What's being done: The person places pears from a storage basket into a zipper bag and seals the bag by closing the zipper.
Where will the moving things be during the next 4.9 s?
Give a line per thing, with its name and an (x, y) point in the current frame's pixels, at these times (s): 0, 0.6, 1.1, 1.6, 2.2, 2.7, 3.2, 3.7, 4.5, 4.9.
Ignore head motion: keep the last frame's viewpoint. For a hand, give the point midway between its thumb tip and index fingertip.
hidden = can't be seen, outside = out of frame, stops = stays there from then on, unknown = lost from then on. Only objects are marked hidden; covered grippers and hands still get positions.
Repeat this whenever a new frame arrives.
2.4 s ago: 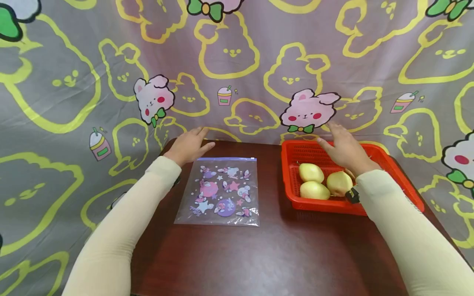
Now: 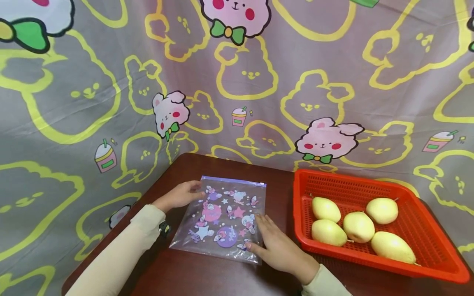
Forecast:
clear zipper bag with cartoon print: (224, 219) (224, 219) (223, 219) (222, 219) (222, 218) (220, 220) (218, 220) (215, 219) (209, 208) (213, 198)
left hand: (202, 189) (201, 188) (203, 189) (200, 185) (195, 186) (194, 186) (194, 183) (189, 178) (178, 168) (178, 156)
right hand: (251, 230) (256, 229) (254, 227) (253, 222) (260, 214) (262, 215) (257, 215) (253, 212) (247, 203) (249, 194)

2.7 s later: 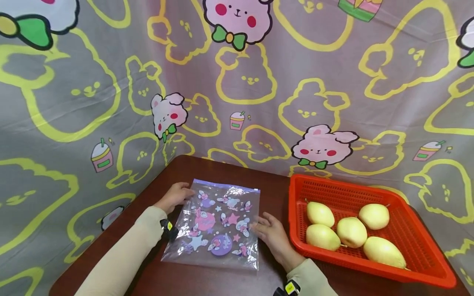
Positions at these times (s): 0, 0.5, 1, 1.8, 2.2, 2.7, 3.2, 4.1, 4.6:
clear zipper bag with cartoon print: (217, 223) (215, 223) (212, 222) (207, 210) (212, 200) (213, 183) (213, 179) (224, 178) (230, 179)
left hand: (190, 188) (190, 185) (185, 180) (175, 169) (176, 158) (176, 145) (176, 143) (180, 151) (189, 144)
right hand: (258, 218) (253, 218) (250, 215) (244, 206) (246, 197) (249, 181) (260, 174) (266, 157) (267, 153)

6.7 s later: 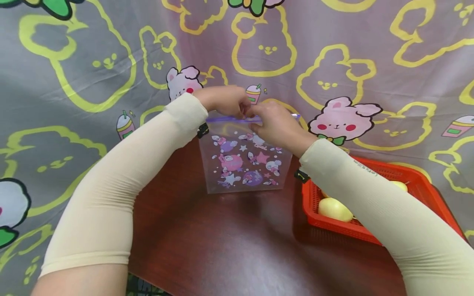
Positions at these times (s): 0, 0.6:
clear zipper bag with cartoon print: (246, 156) (243, 146)
left hand: (243, 117) (238, 105)
right hand: (248, 121) (254, 132)

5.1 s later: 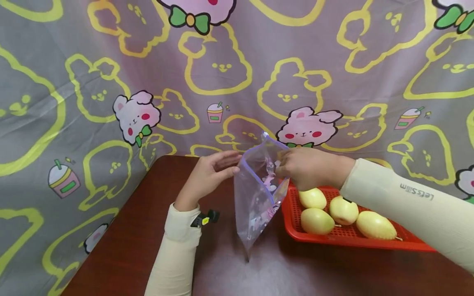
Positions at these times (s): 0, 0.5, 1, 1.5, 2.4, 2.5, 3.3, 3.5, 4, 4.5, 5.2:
right hand: (291, 175) (285, 175) (305, 176) (305, 171) (304, 162) (305, 161) (315, 177) (315, 180) (312, 194) (309, 208) (312, 218)

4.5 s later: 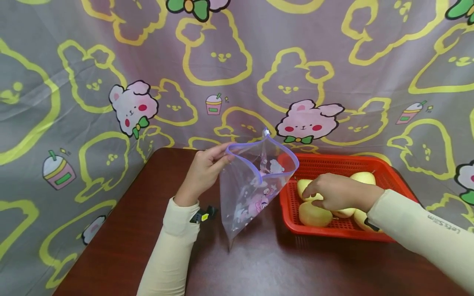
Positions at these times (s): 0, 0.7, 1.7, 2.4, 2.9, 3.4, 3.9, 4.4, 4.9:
yellow pear: (315, 214) (315, 214) (310, 214) (307, 212) (306, 211) (304, 209) stops
right hand: (308, 203) (311, 213) (306, 216) (307, 210) (302, 213) (299, 210) stops

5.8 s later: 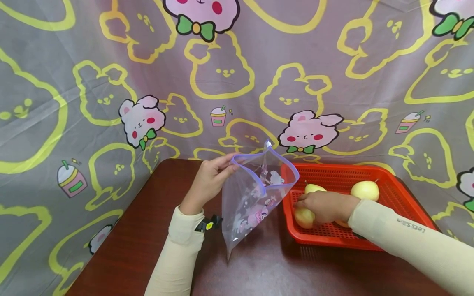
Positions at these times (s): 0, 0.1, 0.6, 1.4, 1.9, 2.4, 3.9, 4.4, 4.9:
yellow pear: (306, 215) (306, 216) (306, 215) (310, 216) (313, 214) (314, 211) (321, 194) (321, 186) (317, 179)
right hand: (302, 218) (302, 219) (302, 219) (305, 221) (309, 218) (312, 216) (322, 197) (324, 191) (319, 184)

